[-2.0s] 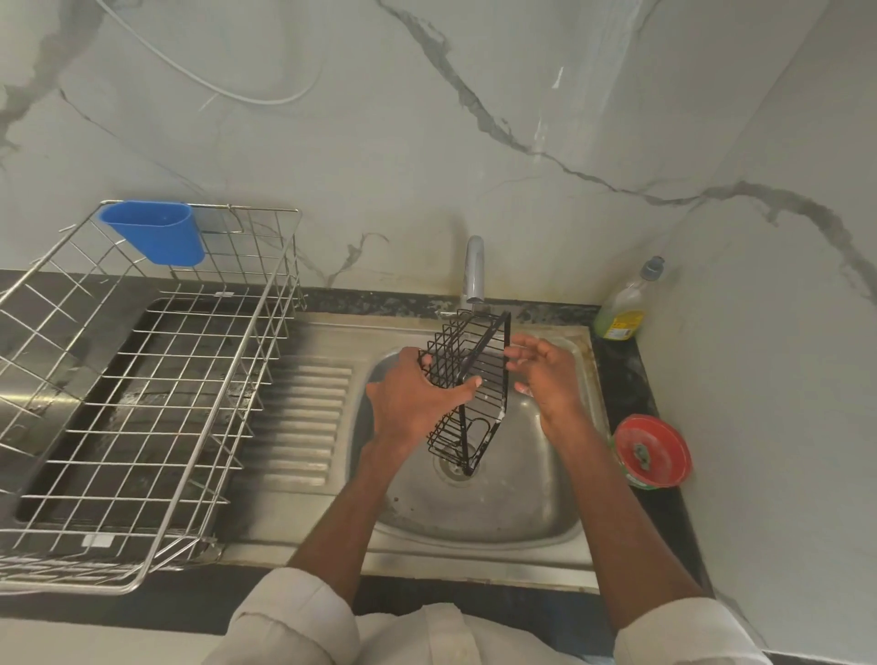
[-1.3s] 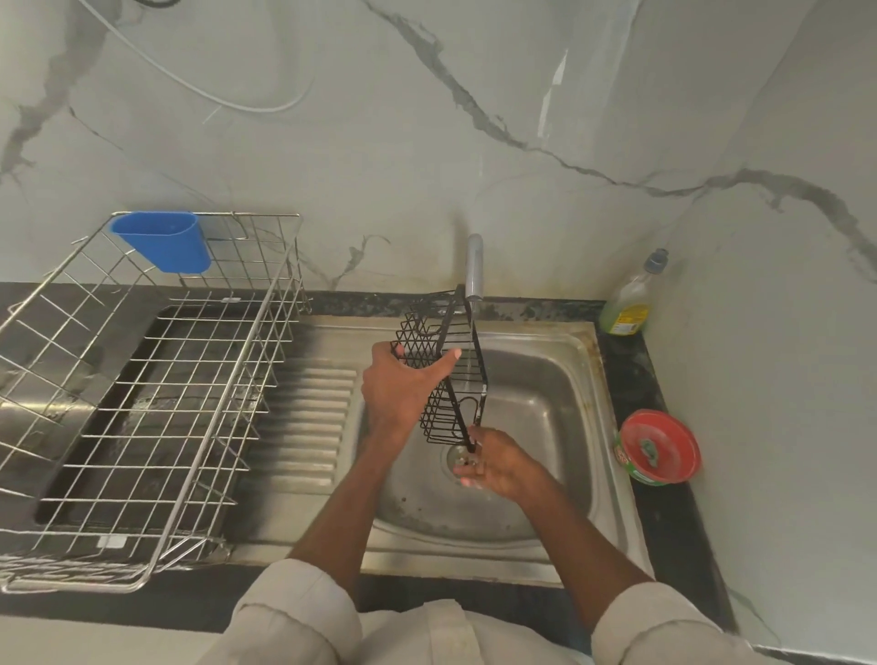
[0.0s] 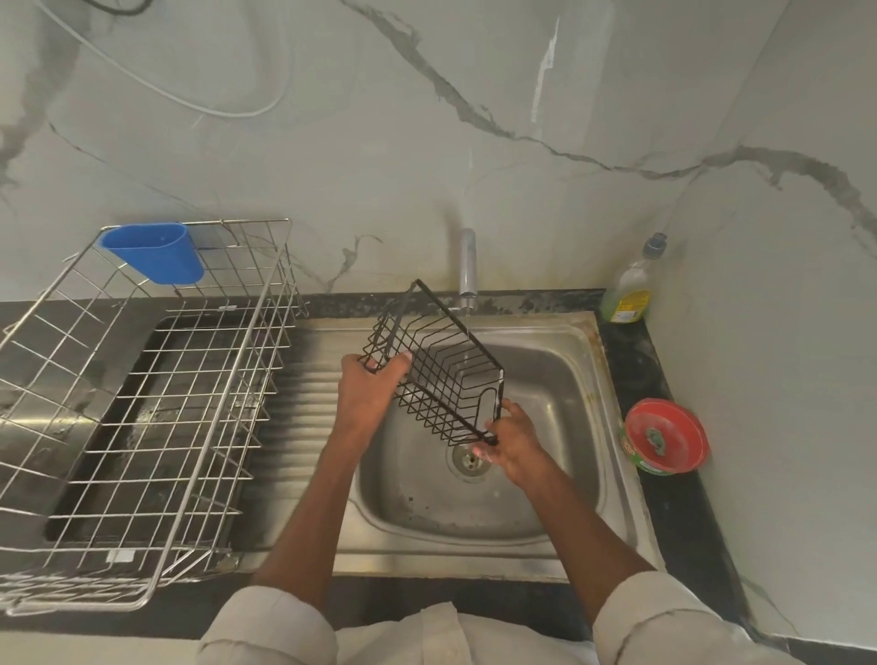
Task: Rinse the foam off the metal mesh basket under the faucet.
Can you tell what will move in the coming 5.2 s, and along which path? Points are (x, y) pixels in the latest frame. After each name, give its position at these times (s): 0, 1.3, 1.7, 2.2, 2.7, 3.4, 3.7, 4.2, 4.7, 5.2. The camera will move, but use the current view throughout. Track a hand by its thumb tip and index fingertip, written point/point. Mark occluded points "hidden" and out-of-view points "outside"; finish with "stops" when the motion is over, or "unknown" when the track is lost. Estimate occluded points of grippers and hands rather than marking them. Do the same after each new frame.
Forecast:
black wire mesh basket: (436, 367) (516, 348) (522, 339) (524, 348) (461, 370) (448, 375) (456, 380) (450, 404) (457, 390) (444, 371)
left hand: (412, 353)/(379, 365) (449, 366)/(485, 388) (465, 340)/(502, 351) (455, 312)/(488, 341) (387, 355)/(426, 373) (426, 428)/(440, 426) (423, 359)/(450, 380) (429, 352)/(438, 381) (418, 338)/(431, 366) (384, 336)/(399, 358)
right hand: (491, 432)/(497, 405) (524, 341)/(572, 295) (516, 366)/(559, 309) (565, 395)/(593, 366) (526, 370)/(517, 363) (445, 340)/(444, 307) (450, 328)/(440, 325) (454, 315)/(447, 315) (470, 320)/(465, 317) (448, 340)/(465, 308)

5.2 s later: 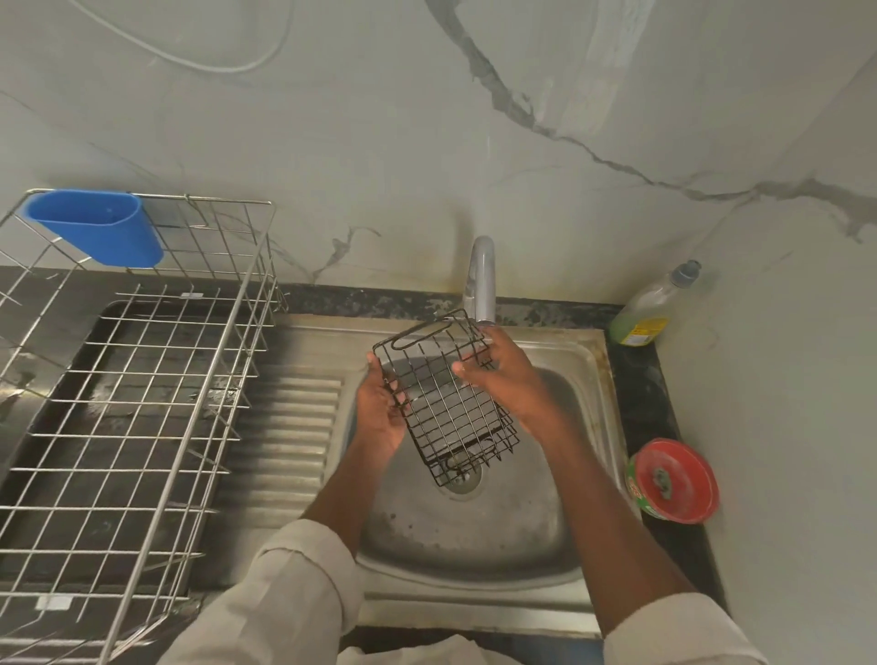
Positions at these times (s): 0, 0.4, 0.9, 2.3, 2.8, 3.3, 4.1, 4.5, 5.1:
black wire mesh basket: (445, 398) (471, 430) (500, 415) (489, 420) (514, 409) (499, 417) (522, 419) (519, 403) (467, 411)
left hand: (379, 351)/(394, 376) (403, 361)/(436, 379) (442, 334)/(463, 355) (441, 357)/(438, 372) (496, 347)/(480, 368) (453, 368)/(458, 367) (480, 332)/(499, 346) (492, 336)/(495, 337) (437, 375)/(441, 381)
right hand: (455, 367)/(473, 327) (501, 381)/(507, 367) (515, 359)/(520, 363) (533, 390)/(524, 397) (577, 407)/(564, 408) (561, 391)/(550, 399) (580, 391)/(573, 396) (574, 379)/(566, 381) (524, 342)/(515, 355)

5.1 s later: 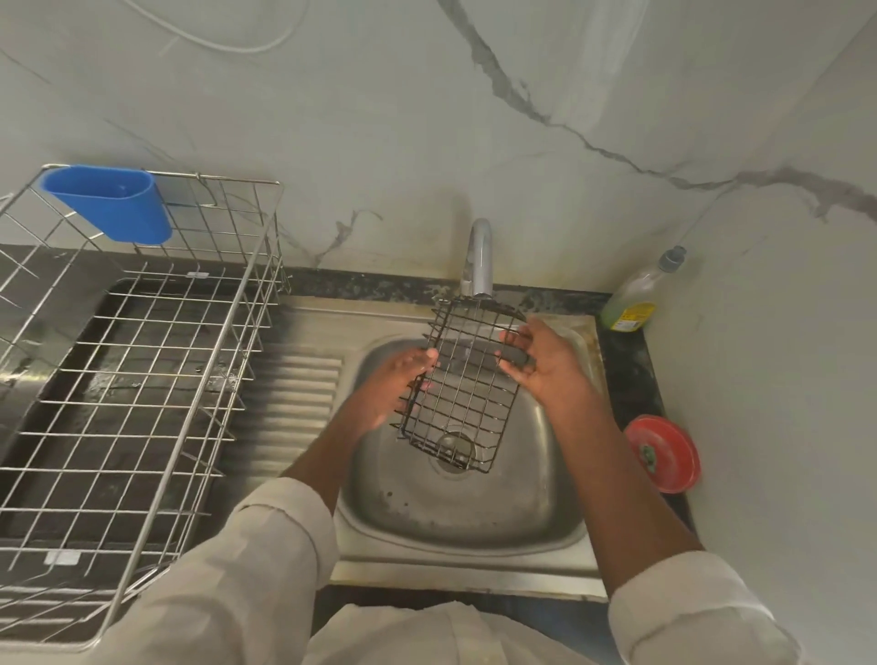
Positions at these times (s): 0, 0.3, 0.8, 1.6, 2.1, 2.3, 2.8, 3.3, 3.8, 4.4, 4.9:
black wire mesh basket: (463, 384) (454, 376) (487, 375) (488, 368) (476, 372) (462, 375) (445, 356) (520, 358) (456, 359) (428, 372) (472, 395)
left hand: (436, 349)/(439, 357) (418, 365)/(427, 363) (476, 307)/(489, 319) (487, 341)/(490, 331) (476, 352)/(489, 318) (455, 330)/(453, 312) (399, 348)/(402, 347) (477, 363)/(483, 338) (430, 392)/(419, 337) (431, 381)/(389, 353) (421, 345)/(428, 377)
right hand: (518, 318)/(510, 331) (471, 331)/(470, 333) (488, 346)/(488, 346) (526, 359)/(525, 351) (514, 348)/(506, 331) (500, 339)/(491, 320) (502, 342)/(500, 312) (578, 375)/(583, 335) (507, 354)/(499, 324) (470, 332)/(459, 309) (502, 363)/(497, 343)

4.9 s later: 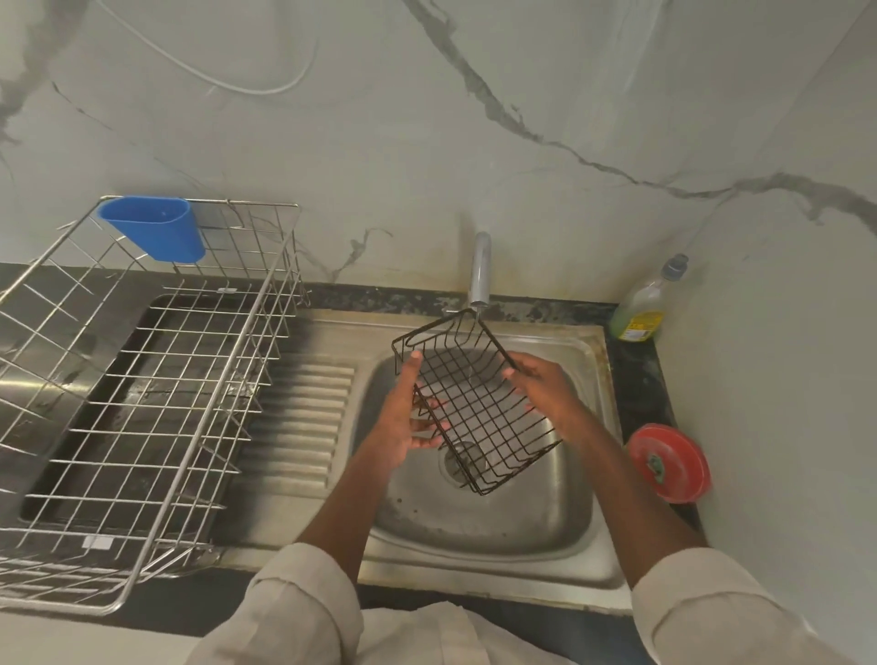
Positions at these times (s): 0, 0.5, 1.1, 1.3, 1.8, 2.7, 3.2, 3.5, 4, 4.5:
black wire mesh basket: (474, 400) (492, 424) (496, 409) (485, 400) (484, 365) (492, 389) (475, 385) (479, 371) (504, 383) (500, 383)
left hand: (423, 352)/(434, 384) (443, 381)/(473, 431) (444, 386)/(471, 425) (426, 388)/(450, 419) (418, 344)/(443, 351) (429, 358)/(447, 378) (411, 353)/(432, 372) (425, 335)/(442, 354) (452, 337)/(460, 353) (449, 338)/(446, 358)
right hand: (503, 369)/(498, 350) (517, 371)/(514, 377) (523, 357)/(532, 371) (509, 367)/(534, 362) (533, 346)/(525, 375) (528, 404)/(532, 419) (520, 390)/(524, 407) (502, 343)/(517, 354) (511, 351)/(556, 349) (510, 350)/(530, 353)

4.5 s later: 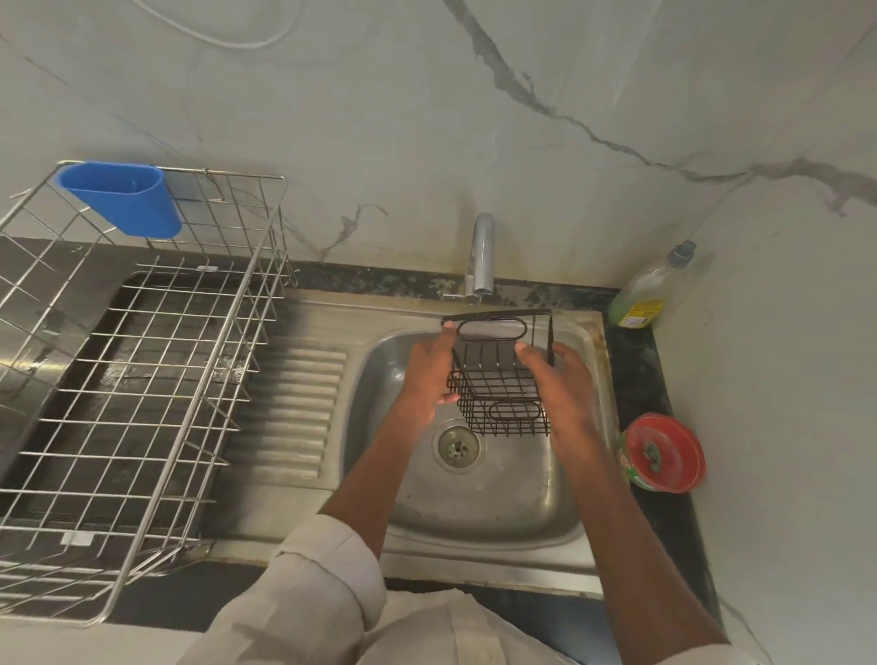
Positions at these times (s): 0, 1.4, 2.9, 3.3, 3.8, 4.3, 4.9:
black wire mesh basket: (500, 373) (476, 394) (527, 365) (513, 359) (455, 352) (420, 351) (457, 358)
left hand: (448, 325)/(443, 345) (422, 358)/(418, 373) (476, 364)/(489, 326) (471, 351)/(490, 336) (428, 386)/(405, 323) (442, 401)/(387, 359) (432, 399)/(421, 341)
right hand: (514, 341)/(532, 342) (518, 415)/(513, 373) (528, 386)/(591, 343) (508, 404)/(555, 356) (485, 361)/(479, 334) (427, 323)/(432, 309) (484, 345)/(477, 307)

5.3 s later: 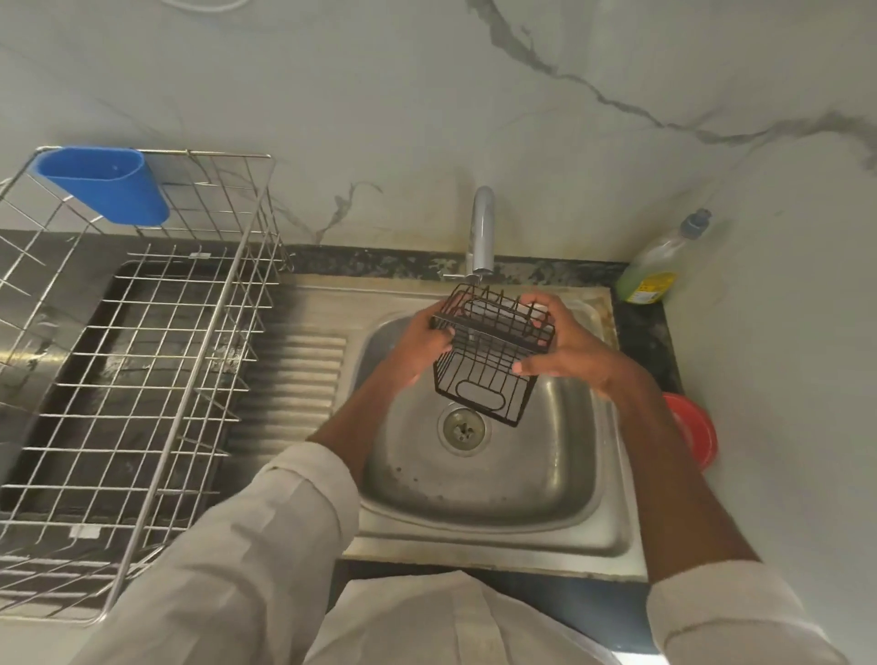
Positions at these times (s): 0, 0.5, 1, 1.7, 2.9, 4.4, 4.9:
black wire mesh basket: (491, 352) (514, 352) (523, 346) (480, 337) (468, 353) (482, 374) (497, 377)
chrome faucet lever: (452, 276) (452, 276) (452, 276) (452, 276) (452, 276) (455, 274) (467, 266)
left hand: (450, 336)/(461, 311) (489, 319)/(496, 305) (470, 349)/(474, 363) (404, 356)/(418, 354) (408, 386)/(412, 395) (432, 237)/(446, 261) (430, 309)/(433, 340)
right hand: (515, 375)/(518, 304) (511, 354)/(559, 327) (530, 395)/(574, 346) (544, 361)/(545, 308) (538, 331)/(543, 317) (526, 334)/(510, 325) (575, 345)/(562, 335)

